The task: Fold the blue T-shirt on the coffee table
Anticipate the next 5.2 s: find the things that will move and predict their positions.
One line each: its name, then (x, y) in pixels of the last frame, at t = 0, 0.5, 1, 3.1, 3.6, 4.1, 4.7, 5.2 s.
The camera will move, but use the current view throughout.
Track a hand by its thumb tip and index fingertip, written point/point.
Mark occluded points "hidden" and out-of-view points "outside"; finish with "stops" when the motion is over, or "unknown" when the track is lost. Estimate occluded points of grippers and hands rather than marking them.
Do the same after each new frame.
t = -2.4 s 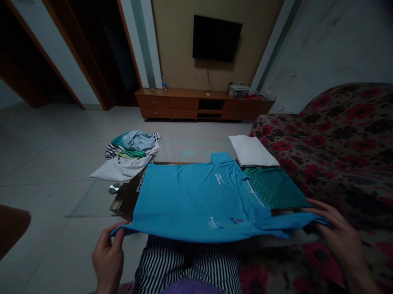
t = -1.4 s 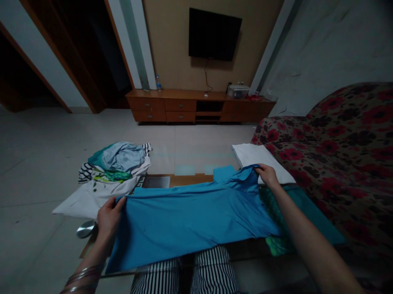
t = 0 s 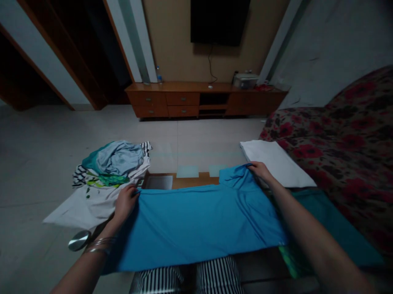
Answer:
blue T-shirt: (196, 225) (189, 224) (185, 217) (188, 215) (186, 216) (188, 204) (218, 220) outside
left hand: (139, 193)/(139, 192) (135, 196)/(134, 195) (131, 197)/(132, 195) unknown
right hand: (248, 167)/(245, 167) (228, 167)/(227, 166) (227, 162)/(226, 162) (220, 161)/(218, 161) (217, 163)/(217, 163) (250, 156)/(246, 152) outside unknown

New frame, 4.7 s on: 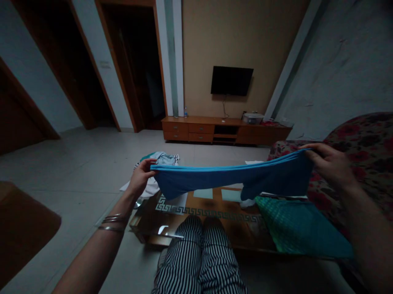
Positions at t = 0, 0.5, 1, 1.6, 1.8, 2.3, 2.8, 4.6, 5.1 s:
blue T-shirt: (224, 177) (258, 261) (240, 268) (209, 223) (206, 217) (201, 207) (204, 201) (203, 207) (201, 198)
left hand: (159, 171)/(157, 162) (133, 222)/(135, 217) (145, 220)/(142, 217) (172, 188)/(171, 189) (172, 185)/(171, 185) (172, 179)/(171, 179) (161, 198)/(153, 204) unknown

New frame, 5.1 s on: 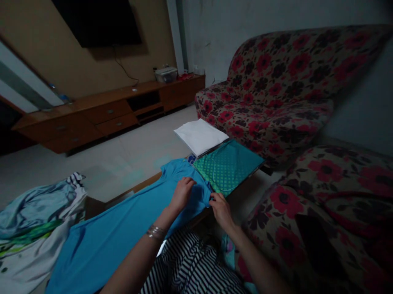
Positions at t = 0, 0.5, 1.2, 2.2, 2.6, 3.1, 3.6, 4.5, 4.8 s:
blue T-shirt: (132, 220) (136, 214) (137, 213) (148, 221) (143, 219) (143, 217) (144, 216) (149, 208) (146, 209)
left hand: (192, 188)/(197, 186) (201, 189)/(204, 192) (206, 178)/(208, 174) (167, 167)/(166, 165) (158, 166)/(156, 164) (185, 164)/(192, 164) (187, 166)/(192, 166) (185, 159)/(186, 158) (188, 159)/(190, 157)
right hand: (213, 203)/(208, 208) (213, 201)/(213, 202) (221, 197)/(222, 198) unknown

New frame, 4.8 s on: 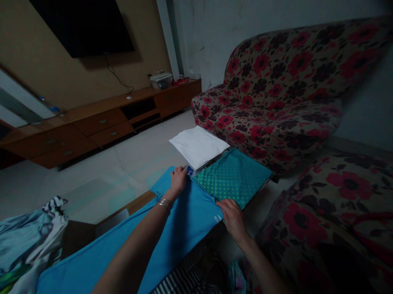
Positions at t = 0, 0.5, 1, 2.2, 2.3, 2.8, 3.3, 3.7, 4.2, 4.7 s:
left hand: (185, 176)/(188, 173) (191, 182)/(196, 183) (190, 184)/(195, 183) (203, 211)/(208, 206) (207, 216)/(210, 211) (199, 206)/(201, 212) (202, 209)/(204, 215) (203, 209)/(205, 214) (203, 208)/(206, 213) (203, 201)/(208, 205)
right hand: (223, 208)/(214, 204) (222, 200)/(220, 201) (218, 192)/(216, 192) (218, 217)/(217, 215) (217, 215)/(217, 215) (225, 214)/(218, 211) (201, 185)/(200, 185) (192, 174)/(192, 174) (210, 189)/(207, 186) (216, 206)/(207, 209)

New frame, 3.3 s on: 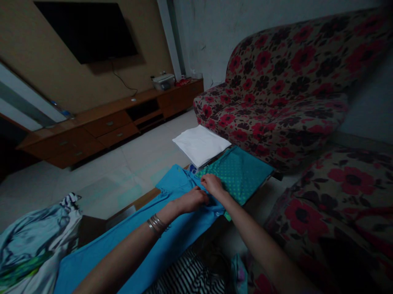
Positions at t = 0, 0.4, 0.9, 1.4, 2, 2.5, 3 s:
blue T-shirt: (142, 238) (145, 234) (144, 233) (142, 236) (146, 235) (147, 235) (149, 234)
left hand: (203, 203)/(206, 209) (205, 203)/(207, 208) (205, 203)/(208, 207) (204, 195)/(209, 199) (217, 188)/(222, 190) (188, 179)/(194, 177) (194, 177)/(196, 174)
right hand: (203, 182)/(202, 182) (195, 171)/(195, 171) (212, 185)/(208, 182) (217, 200)/(208, 203) (228, 206)/(225, 199) (208, 192)/(206, 184) (213, 195)/(215, 189)

